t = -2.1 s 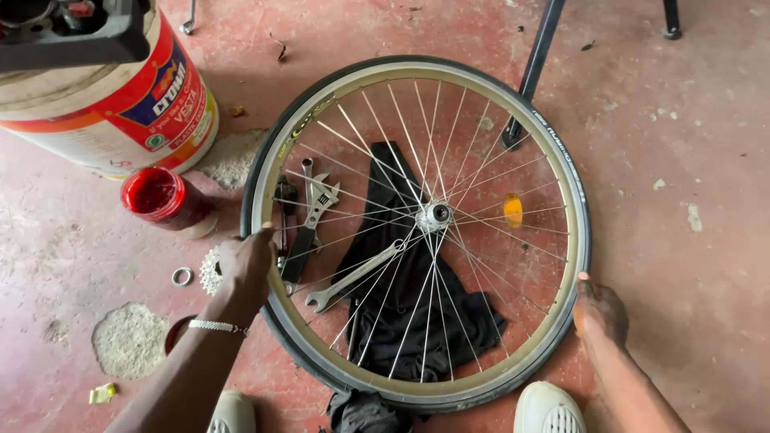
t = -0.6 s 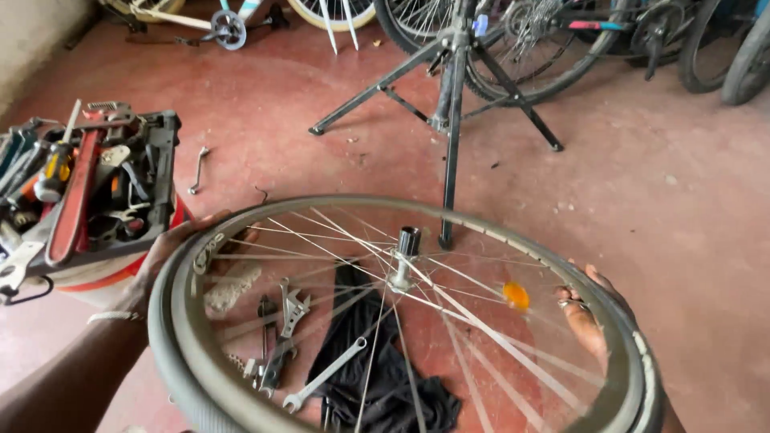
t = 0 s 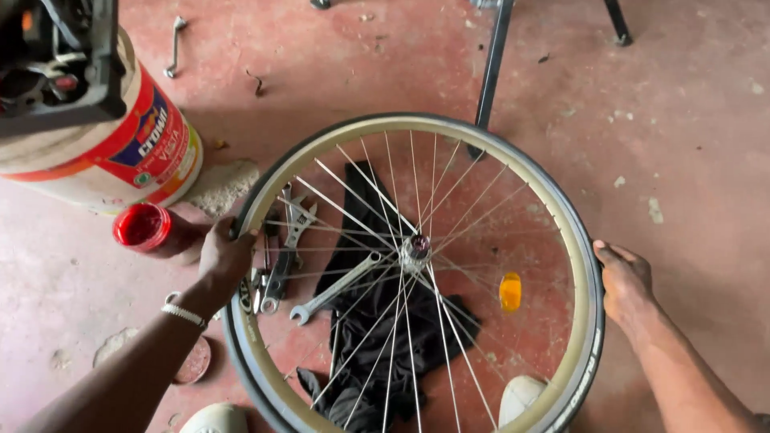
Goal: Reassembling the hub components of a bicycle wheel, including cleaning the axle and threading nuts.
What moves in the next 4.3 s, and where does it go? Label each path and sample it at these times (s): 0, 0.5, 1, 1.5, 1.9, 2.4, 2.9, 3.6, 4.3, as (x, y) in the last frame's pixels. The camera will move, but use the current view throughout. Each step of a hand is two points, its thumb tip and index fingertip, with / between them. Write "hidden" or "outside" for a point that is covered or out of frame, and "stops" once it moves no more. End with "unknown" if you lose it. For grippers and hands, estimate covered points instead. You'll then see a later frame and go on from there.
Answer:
small dark hub seal ring: hidden hidden hidden hidden hidden hidden hidden (424, 267) (436, 256)
left hand: (252, 234)/(246, 225) (255, 234)/(240, 214) (266, 234)/(246, 212) (266, 234)/(247, 212) (267, 235)/(247, 213) (267, 235)/(247, 213) (270, 242)/(247, 218) (410, 273)/(406, 268) (407, 271)/(402, 249)
right hand: (600, 249)/(595, 245) (602, 296)/(590, 274) (442, 293)/(433, 273) (419, 292)/(421, 274) (427, 296)/(426, 264) (432, 294)/(427, 267) (414, 300)/(421, 284) (429, 272)/(438, 215) (439, 256)/(451, 234)

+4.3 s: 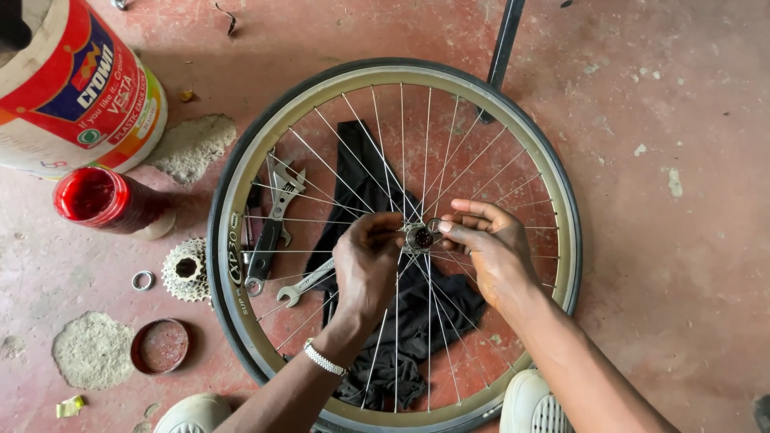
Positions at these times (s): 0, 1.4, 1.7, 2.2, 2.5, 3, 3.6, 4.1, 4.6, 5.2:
small dark hub seal ring: (437, 226) (420, 237) stops
left hand: (405, 243)/(399, 218) (413, 234)/(407, 242) (410, 233)/(407, 241) (410, 235)/(407, 243) (411, 236)/(407, 243) (413, 235)/(407, 244) (381, 337)/(360, 309) (326, 315)/(323, 307) (295, 268)/(291, 282) (306, 325)/(298, 291)
right hand: (441, 227)/(454, 201) (432, 233)/(422, 203) (434, 231)/(422, 196) (440, 231)/(433, 194) (435, 232)/(426, 199) (431, 233)/(434, 211) (383, 295)/(389, 294) (403, 339)/(392, 294) (383, 347)/(389, 341) (348, 325)/(347, 327)

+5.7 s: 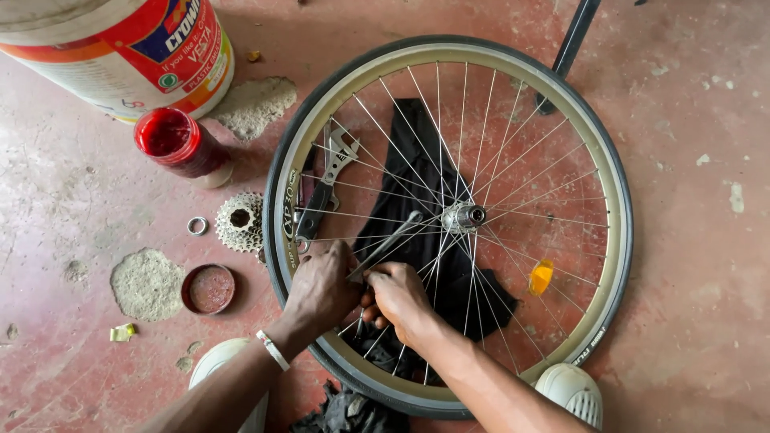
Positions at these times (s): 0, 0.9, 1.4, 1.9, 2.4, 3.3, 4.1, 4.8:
silver combination wrench: (383, 248) (386, 250) (475, 287) (491, 202) (495, 210) (497, 207) (472, 213) (476, 219)
left hand: (352, 292)/(346, 270) (348, 267)/(360, 250) (431, 215)/(415, 203) (462, 221)/(450, 208) (462, 231)/(451, 207) (450, 234)/(451, 207) (375, 251)/(361, 264) (361, 294)/(355, 302)
right hand: (368, 275)/(361, 280) (355, 262)/(355, 285) (465, 343)/(453, 353) (478, 244)/(476, 260) (483, 244)/(482, 259) (481, 244)/(481, 255) (465, 253)/(463, 268) (472, 258)/(469, 274)

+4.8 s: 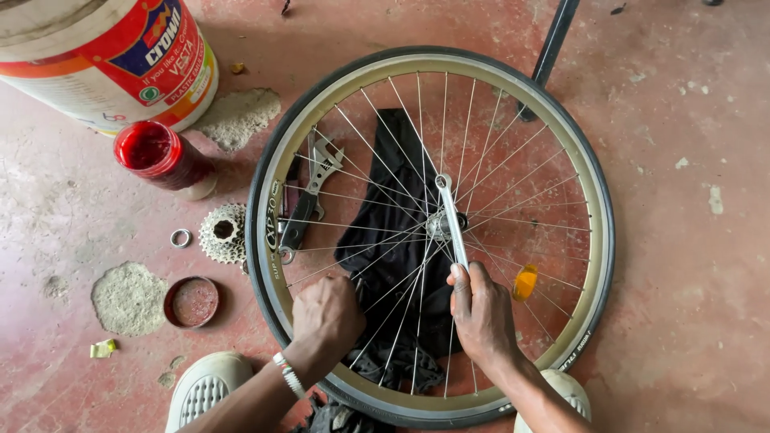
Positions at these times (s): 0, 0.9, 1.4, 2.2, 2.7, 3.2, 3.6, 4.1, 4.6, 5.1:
silver combination wrench: (455, 232) (508, 228) (515, 222) (535, 196) (551, 195) (512, 208) (580, 203) (561, 205) (533, 211) (538, 208)
thin metal axle rod: hidden (466, 177) (481, 182) (482, 190) (486, 201) (483, 205) (475, 189) (497, 205) (497, 206) (483, 199)
left hand: (346, 306)/(340, 314) (468, 197)/(471, 183) (480, 201)/(486, 187) (475, 204)/(487, 196) (480, 210)/(493, 201) (479, 217)/(493, 203) (479, 201)/(485, 191) (493, 214)/(504, 204) (487, 216)/(501, 204) (474, 209)/(489, 201)
right hand: (454, 269)/(452, 285) (503, 261)/(491, 274) (509, 257)/(497, 273) (542, 237)/(516, 269) (545, 241)/(520, 283) (529, 235)/(507, 289) (582, 242)/(544, 288) (568, 249)/(533, 298) (540, 248)/(511, 297) (547, 252)/(514, 299)

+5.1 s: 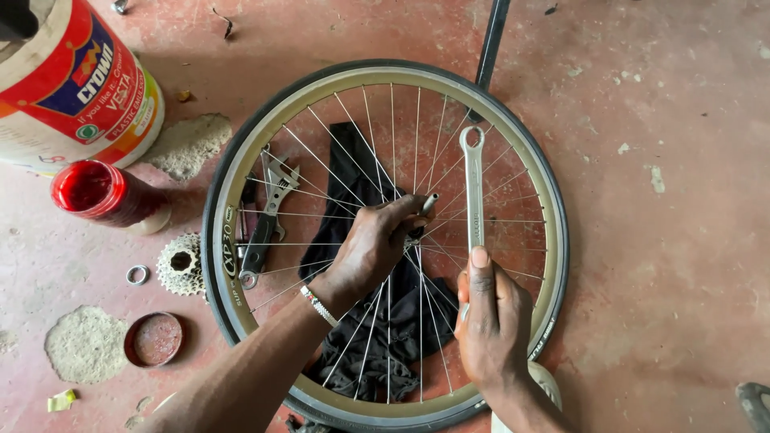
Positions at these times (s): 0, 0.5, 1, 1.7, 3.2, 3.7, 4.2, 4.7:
silver combination wrench: (475, 214) (449, 224) (467, 221) (394, 239) (311, 215) stops
thin metal axle rod: (426, 209) (422, 209) (427, 218) (370, 224) (315, 272) (321, 274) stops
small dark grey rag: hidden hidden hidden hidden (333, 428) (456, 287) (480, 263) (468, 264)
left hand: (419, 220)/(431, 211) (415, 223)/(429, 211) (418, 231)/(434, 213) (378, 234)/(390, 229) (330, 267)/(320, 264) (323, 295)/(323, 262) (330, 290)/(332, 266) (340, 279)/(336, 264)
right hand: (485, 256)/(462, 304) (466, 264)/(455, 310) (481, 265)/(459, 310) (395, 286)/(388, 311) outside (445, 258)/(437, 250) (402, 216)/(415, 220) (426, 231)/(441, 220)

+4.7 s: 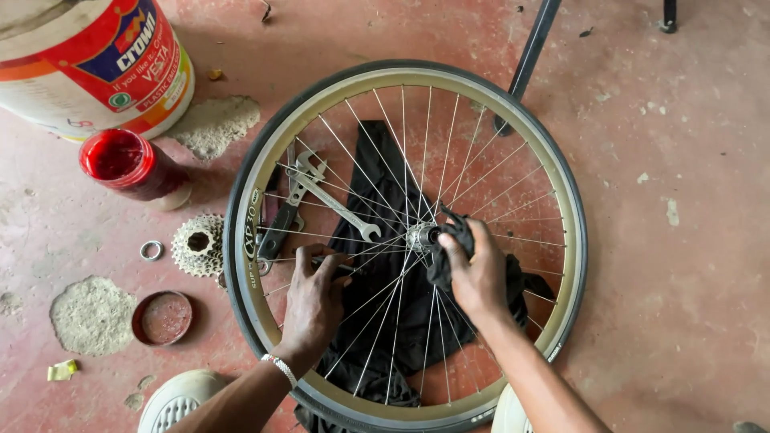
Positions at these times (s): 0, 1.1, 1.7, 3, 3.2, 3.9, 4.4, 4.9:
thin metal axle rod: (340, 266) (341, 267) (344, 266) (311, 255) stops
small dark grey rag: (487, 274) (486, 280) (483, 302) (483, 302) (483, 302) (483, 302) (454, 295) (464, 301)
left hand: (354, 276)/(351, 261) (356, 276)/(350, 259) (356, 279)/(353, 263) (405, 295)/(387, 235) stops
right hand: (446, 238)/(460, 228) (440, 255)/(446, 257) (449, 253)/(455, 226) (446, 238)/(441, 233) (451, 240)/(439, 232) (444, 233)/(445, 233) (446, 242)/(454, 247) (441, 255)/(443, 241)

